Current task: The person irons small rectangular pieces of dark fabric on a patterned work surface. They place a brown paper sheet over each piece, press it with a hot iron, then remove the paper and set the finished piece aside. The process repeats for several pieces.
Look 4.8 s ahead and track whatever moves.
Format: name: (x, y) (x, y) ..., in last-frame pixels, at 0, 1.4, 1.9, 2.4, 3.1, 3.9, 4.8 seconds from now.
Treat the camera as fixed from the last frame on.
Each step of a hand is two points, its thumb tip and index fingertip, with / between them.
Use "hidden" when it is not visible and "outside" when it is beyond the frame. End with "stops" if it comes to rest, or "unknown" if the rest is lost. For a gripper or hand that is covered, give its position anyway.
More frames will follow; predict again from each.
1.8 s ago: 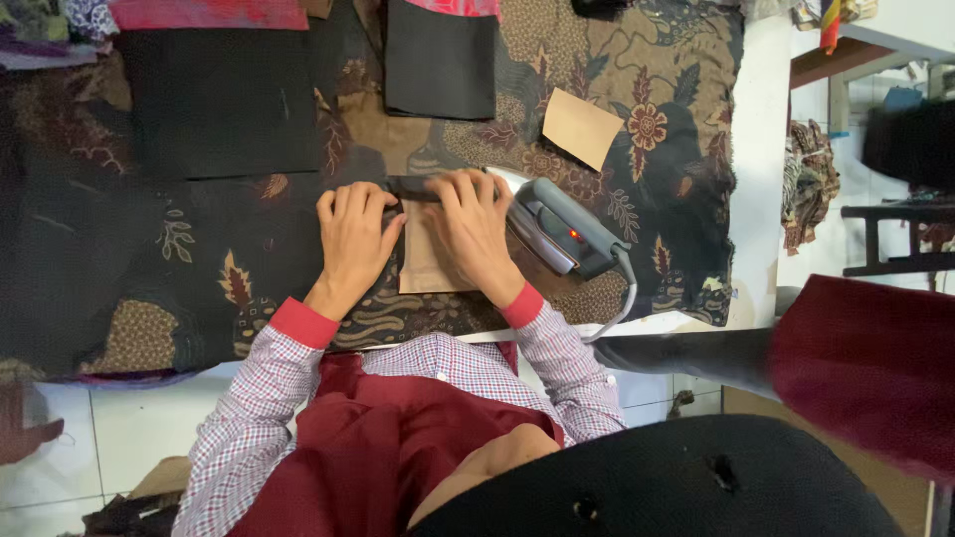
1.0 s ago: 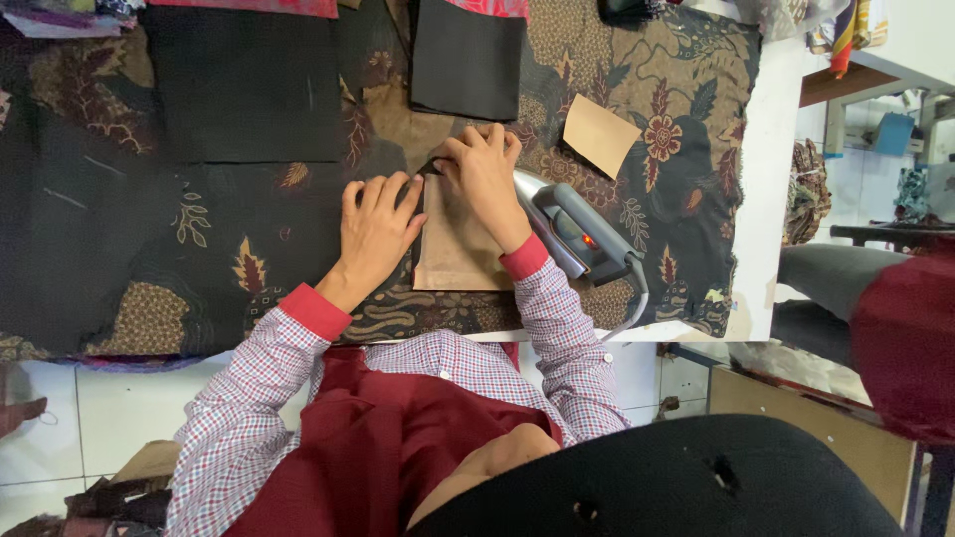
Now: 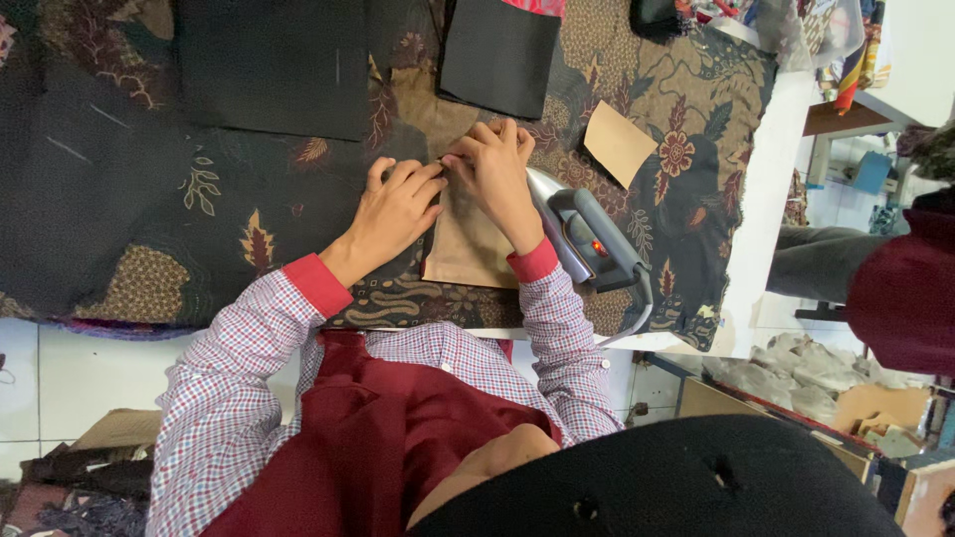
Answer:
grey electric iron: (588, 239) (588, 239) (539, 184) (515, 168) (515, 176) (752, 187) (735, 181)
small brown paper card: (618, 143) (618, 143) (618, 143) (618, 143) (618, 143) (618, 143) (504, 171)
folded black fabric piece with pink trim: (448, 164) (486, 179) stops
left hand: (437, 210)/(441, 182) (433, 206)/(440, 183) (435, 206)/(441, 187) (436, 209)/(438, 201) (426, 198)/(433, 173) (437, 202)/(442, 180) (435, 206)/(441, 183)
right hand: (445, 159)/(451, 154) (535, 205)/(564, 179) (506, 179)/(556, 175) (482, 175)/(526, 158) (477, 193)/(515, 173) (759, 201)/(749, 194) (500, 211)/(482, 168)

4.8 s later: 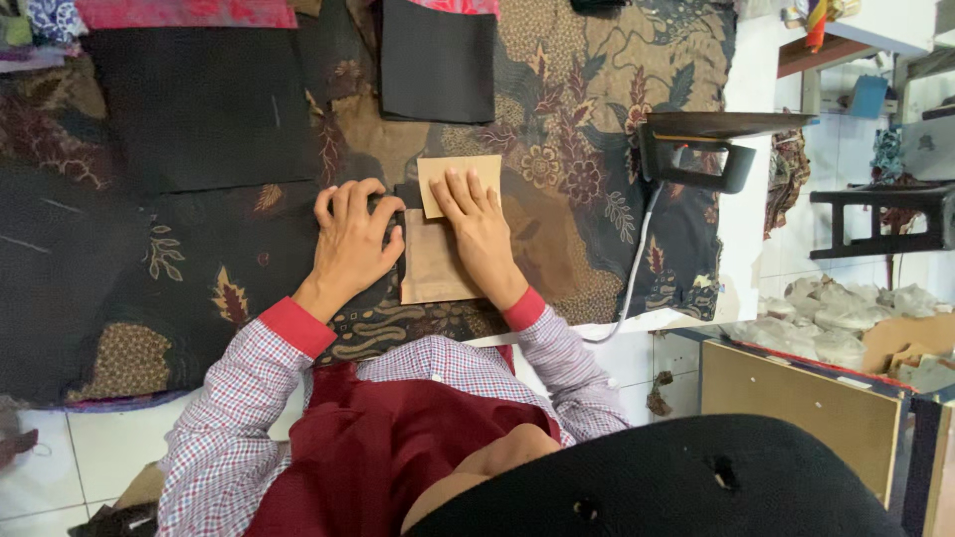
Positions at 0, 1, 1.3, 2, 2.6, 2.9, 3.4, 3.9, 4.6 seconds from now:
large brown paper template: (443, 260) (443, 260) (443, 260) (485, 276) (577, 151) stops
small brown paper card: (460, 183) (437, 217) (533, 178) (532, 187) stops
folded black fabric piece with pink trim: (409, 197) (409, 197) (409, 197) (409, 197) (442, 241) (448, 243) (454, 246) (481, 236) (443, 49)
left hand: (397, 230)/(398, 207) (397, 233)/(392, 188) (395, 231)/(403, 194) (389, 223)/(396, 189) (376, 295)/(385, 283) (382, 292)/(396, 283) (407, 286)/(409, 279) (425, 215)/(424, 205) outside
right hand: (465, 222)/(439, 183) (442, 245)/(415, 214) (543, 221)/(535, 172) (559, 289)/(546, 284) (496, 287)/(497, 273) (494, 291)/(492, 277) (479, 311)/(494, 279) (528, 247)/(526, 240) (513, 13)/(509, 21)

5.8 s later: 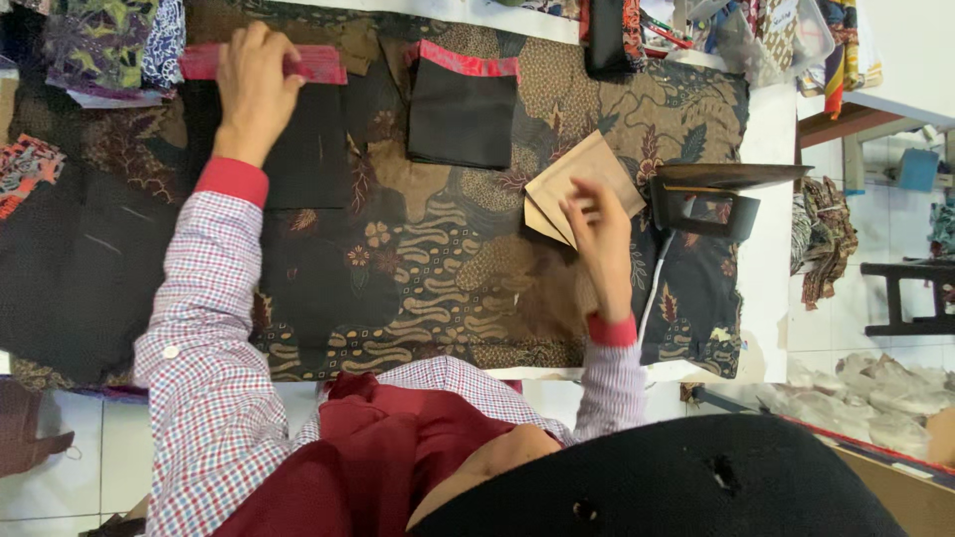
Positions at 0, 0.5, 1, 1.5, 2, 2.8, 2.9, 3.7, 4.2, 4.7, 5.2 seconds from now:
grey electric iron: (707, 198) (707, 198) (712, 189) (576, 278) (549, 319) (715, 216) stops
large brown paper template: (580, 182) (580, 182) (580, 182) (580, 182) (580, 182) (580, 182) (580, 182) (607, 190) (472, 234) (445, 263) (444, 266)
flat black fabric piece with pink trim: (275, 127) (287, 136) (480, 292) (450, 277) (443, 273) (446, 278) (452, 279) (445, 242) (443, 208) stops
left hand: (298, 80)/(290, 66) (303, 95)/(295, 93) (456, 273)/(455, 261) (445, 226)/(435, 218) (448, 223)/(437, 217) (441, 233)/(435, 218) (445, 238)/(439, 222) (460, 302)/(471, 294) (431, 301)/(410, 299) (422, 305)/(421, 235) (420, 309)/(419, 237)
right hand: (565, 203)/(574, 180) (660, 269)/(697, 257) (713, 200)/(728, 197) (562, 271)/(592, 267) (525, 311)/(554, 304) (657, 266)/(695, 259) (610, 274)/(641, 244) (624, 256)/(627, 239) (529, 295)/(519, 275) (490, 321)/(476, 300) (479, 310)/(479, 277)

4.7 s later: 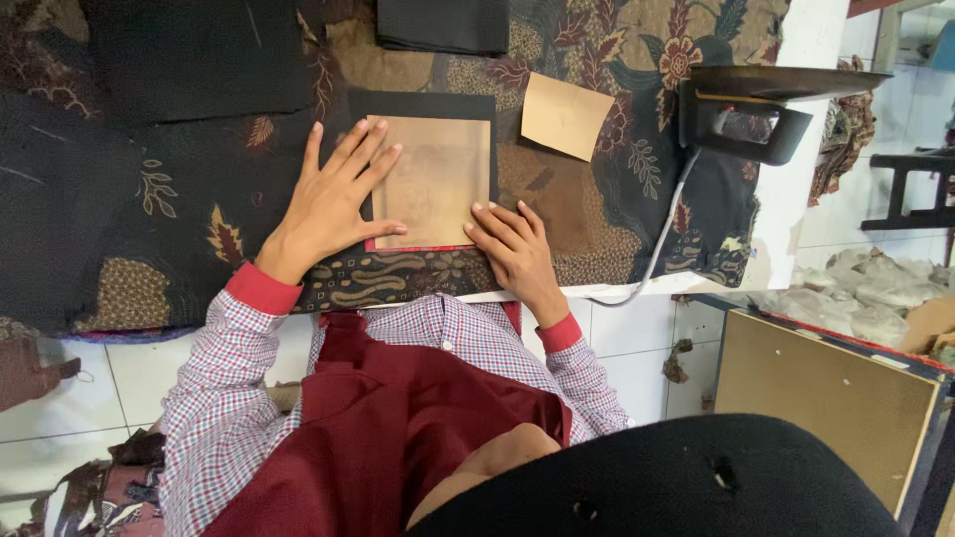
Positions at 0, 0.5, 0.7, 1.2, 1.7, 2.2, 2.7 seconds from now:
left hand: (406, 231)/(399, 147) (404, 235)/(397, 149) (404, 236)/(396, 149) (404, 237)/(396, 150) (407, 238)/(402, 156) (448, 241)/(473, 187) (454, 243)/(489, 184)
right hand: (483, 246)/(467, 223) (471, 233)/(470, 195) (471, 235)/(470, 197) (470, 238)/(469, 201) (475, 238)/(472, 203) (488, 244)/(512, 218) (492, 243)/(510, 236)

